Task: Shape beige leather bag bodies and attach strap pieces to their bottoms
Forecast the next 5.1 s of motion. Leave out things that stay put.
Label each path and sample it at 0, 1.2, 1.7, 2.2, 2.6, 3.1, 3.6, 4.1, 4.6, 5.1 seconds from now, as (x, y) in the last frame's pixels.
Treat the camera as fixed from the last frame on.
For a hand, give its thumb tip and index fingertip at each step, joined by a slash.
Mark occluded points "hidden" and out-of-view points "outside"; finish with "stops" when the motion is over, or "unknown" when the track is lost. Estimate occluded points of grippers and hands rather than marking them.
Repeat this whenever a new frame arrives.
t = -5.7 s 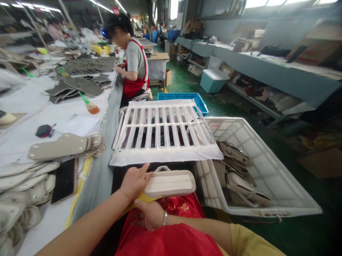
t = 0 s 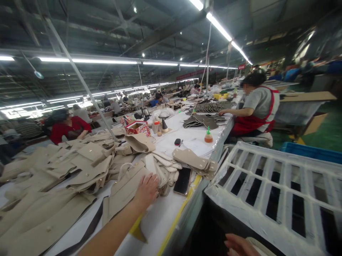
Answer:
beige studded bottom strap piece: (152, 168) outside outside outside outside outside outside outside outside outside

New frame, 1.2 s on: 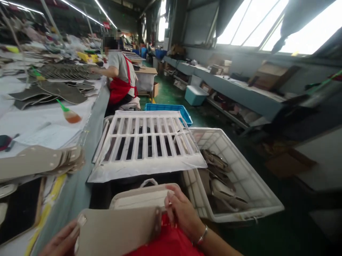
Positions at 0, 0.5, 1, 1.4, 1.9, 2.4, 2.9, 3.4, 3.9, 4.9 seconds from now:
beige bag body with wrapped handle: (142, 198) (150, 188) (150, 185) (150, 185) (148, 187) (147, 190) (151, 185) (151, 188) (150, 186) (140, 183)
beige studded bottom strap piece: (119, 230) (148, 205) (148, 200) (152, 198) (148, 200) (145, 202) (148, 199) (148, 201) (148, 199) (143, 198)
right hand: (169, 191)/(165, 190) (183, 191)/(184, 201) (182, 189)/(185, 197) (177, 191)/(181, 199) (179, 189)/(184, 197) (181, 191)/(187, 198) (183, 191)/(189, 197) (182, 192)/(186, 198) (180, 190)/(185, 196) (133, 222)/(130, 189)

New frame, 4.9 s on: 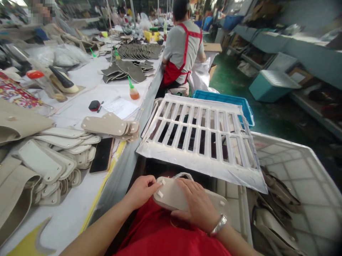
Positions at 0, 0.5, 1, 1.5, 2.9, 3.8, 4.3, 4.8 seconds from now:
beige bag body with wrapped handle: (187, 181) (185, 179) (184, 182) (184, 181) (189, 186) (196, 191) (199, 191) (195, 191)
beige studded bottom strap piece: (189, 200) (188, 198) (187, 202) (188, 201) (186, 202) (193, 205) (198, 204) (194, 202)
left hand: (161, 184)/(153, 192) (160, 185)/(152, 192) (159, 188)/(151, 192) (157, 187)/(150, 191) (159, 190)/(150, 191) (219, 228)/(225, 201) (192, 219)/(197, 192) (191, 218)/(194, 192)
right hand: (175, 216)/(176, 182) (173, 209)/(175, 181) (160, 209)/(164, 178) (156, 202)/(160, 180) (241, 208)/(241, 209) (233, 215)/(238, 220) (209, 227)/(207, 192) (197, 216)/(202, 195)

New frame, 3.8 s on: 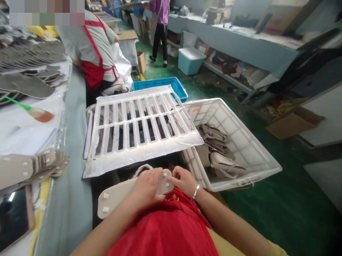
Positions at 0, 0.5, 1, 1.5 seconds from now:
left hand: (162, 195)/(161, 171) (138, 205)/(137, 179) (137, 205)/(135, 181) (127, 187)/(122, 185)
right hand: (169, 178)/(174, 178) (150, 201)/(146, 174) (141, 199)/(146, 178) (133, 193)/(143, 178)

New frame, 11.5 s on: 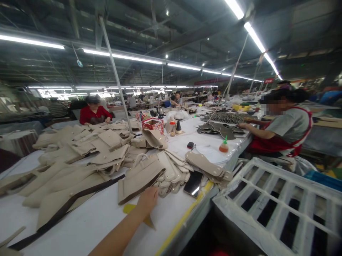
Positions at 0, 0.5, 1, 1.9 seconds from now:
slotted wooden shaping form: hidden hidden outside (256, 225)

